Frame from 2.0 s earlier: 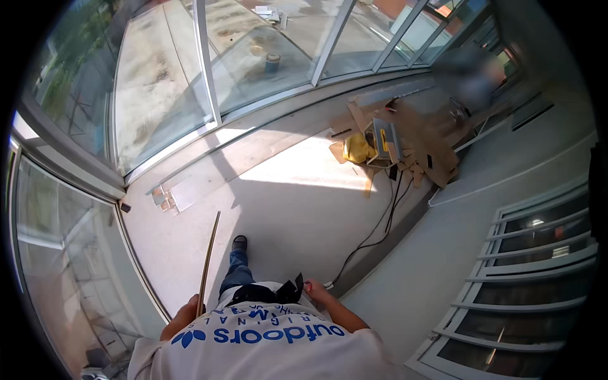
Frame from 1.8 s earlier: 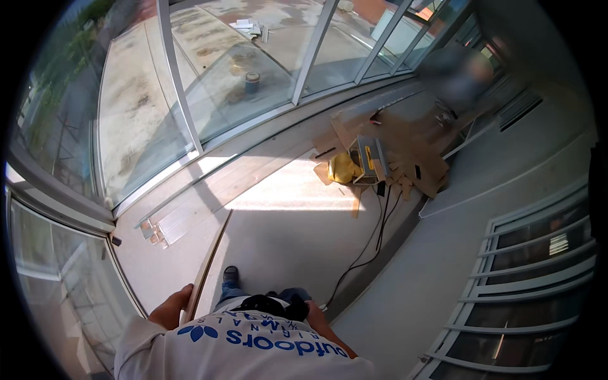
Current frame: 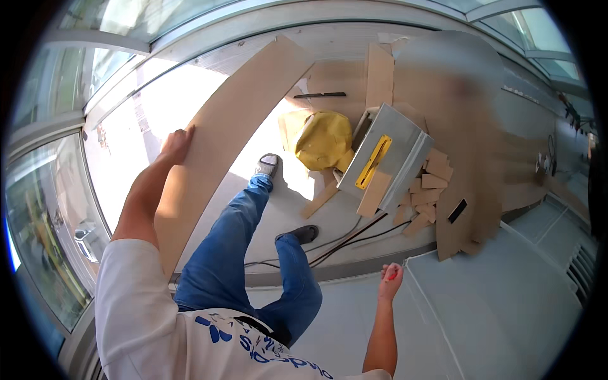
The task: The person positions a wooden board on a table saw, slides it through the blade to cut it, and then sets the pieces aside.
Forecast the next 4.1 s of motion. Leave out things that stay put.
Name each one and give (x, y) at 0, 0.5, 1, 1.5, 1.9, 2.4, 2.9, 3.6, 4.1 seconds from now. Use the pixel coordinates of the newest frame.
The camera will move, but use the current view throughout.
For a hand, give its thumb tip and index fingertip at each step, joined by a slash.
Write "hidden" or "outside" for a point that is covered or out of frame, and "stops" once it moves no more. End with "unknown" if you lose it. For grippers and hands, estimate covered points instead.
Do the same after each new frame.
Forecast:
notched wooden board: (219, 142) (256, 101) (254, 95) (246, 96) (245, 102) (261, 108) (262, 111) (264, 109) (223, 135)
red pencil: (392, 275) (405, 205) (401, 204) (390, 208) (391, 223) (359, 200) (351, 179) (437, 137) (422, 112)
small rectangular wood offcut: (373, 194) (373, 194) (373, 194) (373, 194) (403, 212) hidden hidden hidden hidden
left hand: (194, 128)/(186, 137) (231, 99)/(225, 107) (232, 94)/(225, 97) (233, 114)/(219, 107) (230, 117)/(219, 111) (248, 124)/(241, 111) (246, 119)/(235, 111) (242, 128)/(236, 129) (203, 185)/(201, 185)
right hand: (393, 264)/(391, 265) (406, 194)/(411, 198) (404, 196)/(405, 203) (387, 195)/(398, 199) (388, 214)/(401, 218) (349, 193)/(364, 189) (339, 173)/(357, 167) (430, 127)/(440, 127) (414, 113)/(415, 118)

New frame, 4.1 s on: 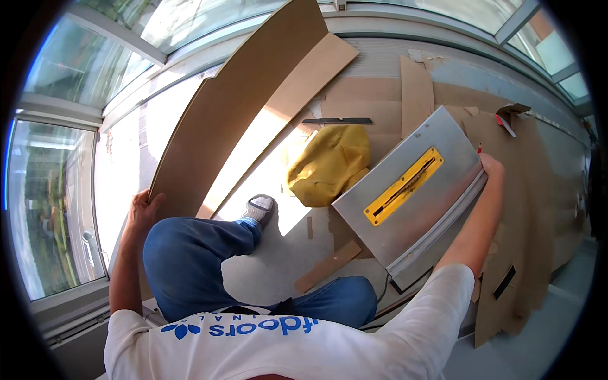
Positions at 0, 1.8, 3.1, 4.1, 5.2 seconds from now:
notched wooden board: (204, 138) hidden (358, 300) (363, 283) (365, 278)

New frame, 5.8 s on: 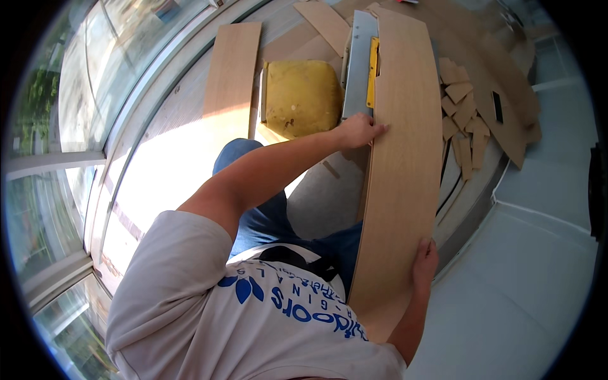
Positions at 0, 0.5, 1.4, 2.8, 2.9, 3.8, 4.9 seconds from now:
notched wooden board: (407, 163) (408, 160) (405, 160) (404, 168) (404, 169) (401, 177) (400, 185)
left hand: (388, 128)/(371, 137) (389, 121)/(373, 130) (385, 121)/(370, 129) (385, 133)/(369, 144) (385, 135)/(370, 145) (384, 146)/(368, 156) (379, 160)/(365, 169)
right hand: (424, 240)/(423, 238) (429, 236)/(426, 236) (425, 234)/(424, 232) (422, 243)/(420, 243) (422, 245)/(420, 244) (418, 254)/(418, 252) (413, 266)/(414, 262)

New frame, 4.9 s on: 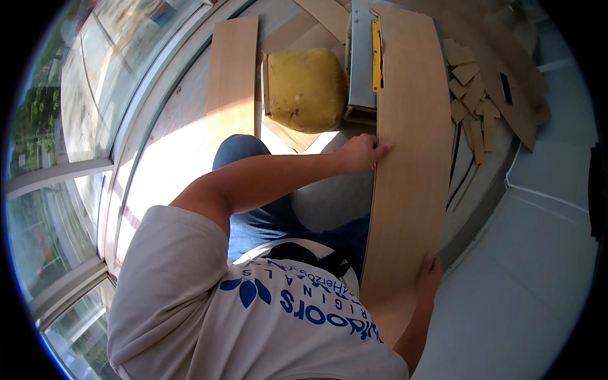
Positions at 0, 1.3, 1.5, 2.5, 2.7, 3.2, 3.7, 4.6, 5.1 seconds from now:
notched wooden board: (413, 171) (411, 183) (410, 184) (410, 195) (409, 196) (409, 197) (412, 197) (551, 115) hidden
left hand: (390, 145)/(376, 156) (388, 165)/(372, 175) (387, 167)/(372, 178) (385, 182)/(369, 192) (385, 184)/(368, 194) (384, 187)/(367, 196) (387, 185)/(370, 192) (455, 219)/(444, 84) unknown
right hand: (429, 255)/(430, 251) (423, 269)/(423, 265) (422, 271)/(423, 267) (418, 282)/(419, 276) (418, 282)/(418, 277) (417, 282)/(418, 278) (418, 286)/(419, 282) (581, 224)/(583, 208) unknown

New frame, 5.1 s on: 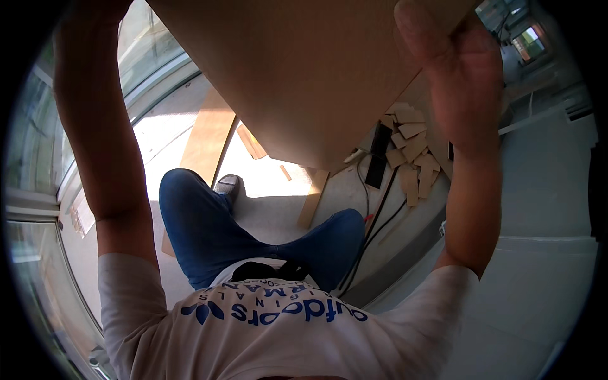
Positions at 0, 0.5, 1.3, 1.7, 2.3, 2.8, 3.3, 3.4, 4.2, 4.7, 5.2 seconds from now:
notched wooden board: (309, 57) (380, 66) (253, 95) (405, 82) (385, 49) (369, 68) (362, 68) (363, 67) (362, 71) (362, 72) (364, 76)
right hand: (425, 31)/outside (458, 98)/(443, 59) (397, 175)/(425, 148) (487, 52)/(482, 44) (441, 53)/(440, 54) (408, 73)/(407, 77) (400, 65)/(402, 71) (402, 65)/(403, 70) (400, 65)/(403, 70) (401, 67)/(405, 73) (403, 69)/(407, 75)

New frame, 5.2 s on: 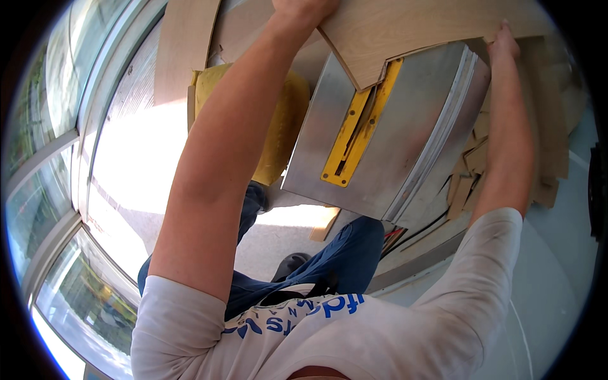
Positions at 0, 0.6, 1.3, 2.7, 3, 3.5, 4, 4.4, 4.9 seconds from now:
notched wooden board: (435, 19) (431, 21) (432, 26) (435, 30) (435, 32) (433, 40) stops
right hand: (500, 20)/(501, 28) (498, 18)/(499, 27) (500, 22)/(501, 30) (506, 30)/(505, 33) (505, 31)/(505, 35) (513, 36)/(504, 34) (510, 34)/(501, 32) (512, 40)/(504, 36) (504, 39)/(503, 43)

